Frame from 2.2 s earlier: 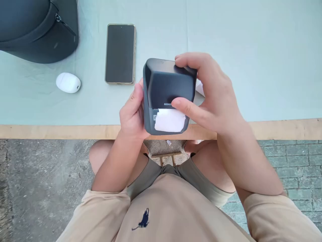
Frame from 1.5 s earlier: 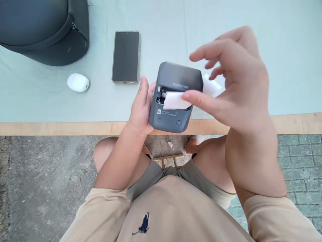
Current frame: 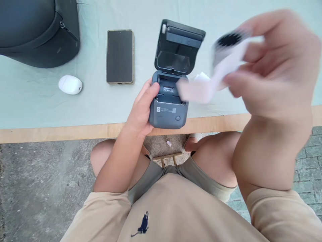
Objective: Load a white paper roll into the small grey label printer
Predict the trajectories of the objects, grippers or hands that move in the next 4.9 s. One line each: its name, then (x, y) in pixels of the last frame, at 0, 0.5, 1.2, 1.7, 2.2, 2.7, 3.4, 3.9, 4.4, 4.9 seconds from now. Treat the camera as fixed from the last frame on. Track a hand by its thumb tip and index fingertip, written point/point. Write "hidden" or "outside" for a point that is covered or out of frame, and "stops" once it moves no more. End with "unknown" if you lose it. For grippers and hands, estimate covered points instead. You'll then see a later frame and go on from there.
small grey label printer: (170, 97) (169, 96) (170, 96) (168, 97) (167, 99) (164, 98) (166, 98) (171, 100) (169, 102) (164, 92)
thin white paper roll with wide black core: (227, 57) (240, 70) stops
thick white paper roll with narrow core: (202, 79) (202, 79) (208, 77) (211, 72) (204, 79) (197, 84) (198, 87) (186, 84) (170, 95) (165, 91)
left hand: (157, 81)/(166, 79) (152, 83)/(168, 80) (156, 80)/(169, 80) (155, 81)/(167, 81) (153, 83)/(165, 82) (148, 82)/(165, 81) (152, 82)/(169, 81) (161, 87)/(164, 80) (159, 87)/(162, 80) (157, 90)/(157, 66)
right hand: (222, 74)/(231, 47) (231, 80)/(240, 60) (202, 89)/(207, 63) (202, 84)/(205, 59) unknown

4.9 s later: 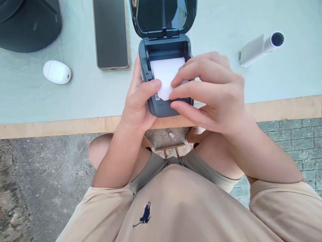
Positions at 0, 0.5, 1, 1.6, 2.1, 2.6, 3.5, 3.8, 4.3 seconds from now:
small grey label printer: (166, 75) (170, 75) (184, 83) (182, 82) (180, 85) (179, 84) (184, 82) (184, 82) (174, 79)
thick white paper roll with narrow core: (168, 73) (172, 78) (186, 88) (182, 111) (179, 115) (178, 113) (186, 84) (185, 87) (284, 26)
left hand: (158, 72)/(157, 38) (171, 85)/(163, 47) (180, 108)/(173, 55) (165, 85)/(166, 52) (168, 84)/(171, 68) (144, 66)/(175, 61) (168, 75)/(181, 65) (177, 79)/(184, 65) (151, 63)/(172, 67)
right hand: (173, 106)/(175, 101) (180, 103)/(186, 71) (229, 35)/(215, 17) (193, 88)/(193, 54) (188, 98)/(185, 52) (192, 97)/(188, 45) (214, 58)/(208, 63) (191, 87)/(186, 72) (270, 29)/(240, 8)

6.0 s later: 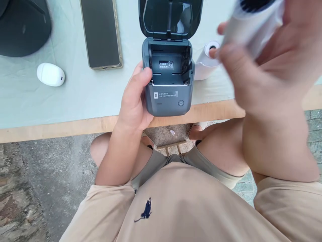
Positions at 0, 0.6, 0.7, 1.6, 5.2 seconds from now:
thin white paper roll with wide black core: (249, 27) (172, 68) (172, 70) (174, 81) hidden
left hand: (151, 61)/(164, 60) (155, 70)/(159, 59) (156, 71)/(159, 60) (169, 100)/(160, 62) (138, 60)/(168, 58)
right hand: (220, 53)/outside (188, 68)/(177, 66) (188, 66)/(180, 68) (194, 74)/outside (211, 74)/(226, 22)

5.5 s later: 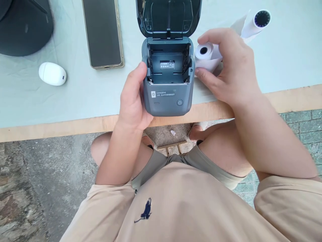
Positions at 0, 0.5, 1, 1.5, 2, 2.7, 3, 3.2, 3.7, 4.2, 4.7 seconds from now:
small grey label printer: (168, 74) (166, 75) (171, 80) (167, 86) (168, 82) (168, 77) (174, 80) (173, 73) (173, 76) (173, 83) (174, 81)
thick white paper roll with narrow core: (207, 57) (204, 58) hidden hidden (172, 75) (165, 79) (175, 86) (171, 89) (175, 104) (170, 114) (172, 113)
left hand: (131, 51)/(170, 53) (130, 54)/(170, 55) (153, 59)/(178, 56) (147, 64)/(169, 58) (167, 80)/(166, 65) (163, 90)/(159, 63) (175, 102)/(165, 54) (172, 98)/(161, 57) (174, 105)/(159, 49) (150, 73)/(163, 60) (150, 67)/(167, 61)

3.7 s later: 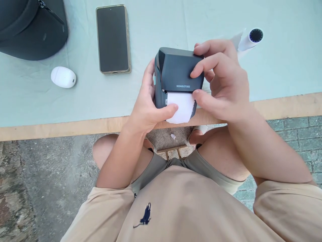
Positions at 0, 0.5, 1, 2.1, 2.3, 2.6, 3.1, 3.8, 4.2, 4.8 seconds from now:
thin white paper roll with wide black core: (249, 40) (249, 40) (249, 40) (249, 40) (249, 40) (249, 40) (249, 40) (245, 43) (256, 46) (183, 70)
thick white paper roll with narrow core: (180, 108) (176, 116) (178, 115) (184, 85) (183, 88) (201, 69) (227, 64) (211, 71) stops
left hand: (178, 108)/(165, 59) (160, 80)/(170, 68) (160, 74)/(174, 70) (170, 80)/(178, 71) (173, 83)/(180, 71) (166, 79)/(172, 71) (160, 72)/(170, 73) (162, 72)/(170, 70) (161, 73)/(168, 70) (165, 78)/(169, 70)
right hand: (194, 95)/(192, 80) (186, 104)/(187, 51) (187, 98)/(186, 51) (193, 77)/(191, 72) (187, 90)/(184, 75) (205, 79)/(212, 48) (209, 79)/(214, 62) (225, 65)/(236, 35) (264, 39)/(256, 38) (190, 85)/(186, 69)

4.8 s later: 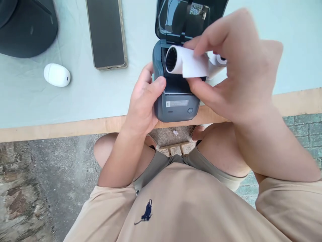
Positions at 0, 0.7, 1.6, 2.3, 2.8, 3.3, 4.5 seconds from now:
small grey label printer: (177, 81) (182, 79) (183, 81) (183, 82) (184, 83) (185, 84) (181, 82)
thin white paper roll with wide black core: (185, 61) (186, 84) (186, 109) (185, 114) (184, 115) (184, 115) (187, 83)
left hand: (164, 73)/(169, 63) (179, 101)/(173, 66) (183, 102)/(174, 65) (177, 83)/(178, 59) (154, 66)/(177, 57) (151, 63)/(180, 64) (172, 79)/(171, 61)

